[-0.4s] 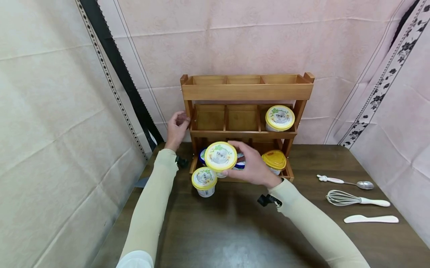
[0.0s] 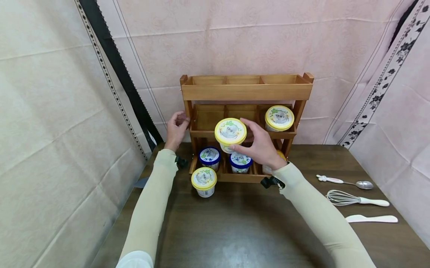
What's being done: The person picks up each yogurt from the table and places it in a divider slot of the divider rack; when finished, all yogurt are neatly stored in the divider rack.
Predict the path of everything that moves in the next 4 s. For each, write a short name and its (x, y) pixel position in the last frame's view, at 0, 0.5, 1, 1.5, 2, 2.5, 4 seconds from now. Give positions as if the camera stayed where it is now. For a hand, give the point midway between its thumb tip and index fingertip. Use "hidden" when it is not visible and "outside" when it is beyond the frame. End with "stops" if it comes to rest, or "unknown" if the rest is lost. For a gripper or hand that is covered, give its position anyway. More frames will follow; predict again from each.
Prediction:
yogurt cup with round yellow-rimmed lid: (230, 134) (236, 116) (239, 114) (240, 118) stops
right hand: (234, 133) (238, 114) (241, 113) (243, 120) (245, 121) (242, 131) (207, 174)

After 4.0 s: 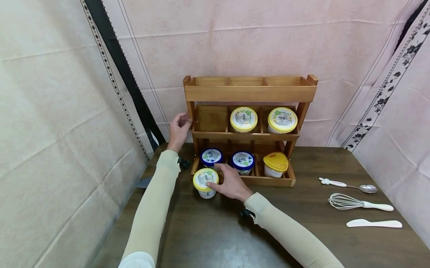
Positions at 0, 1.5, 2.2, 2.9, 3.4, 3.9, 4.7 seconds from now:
yogurt cup with round yellow-rimmed lid: (206, 182) (207, 175) (208, 158) (209, 135) (210, 125) (211, 117) (210, 119)
right hand: (209, 175) (209, 174) (211, 157) (212, 136) (213, 127) (214, 118) (212, 120)

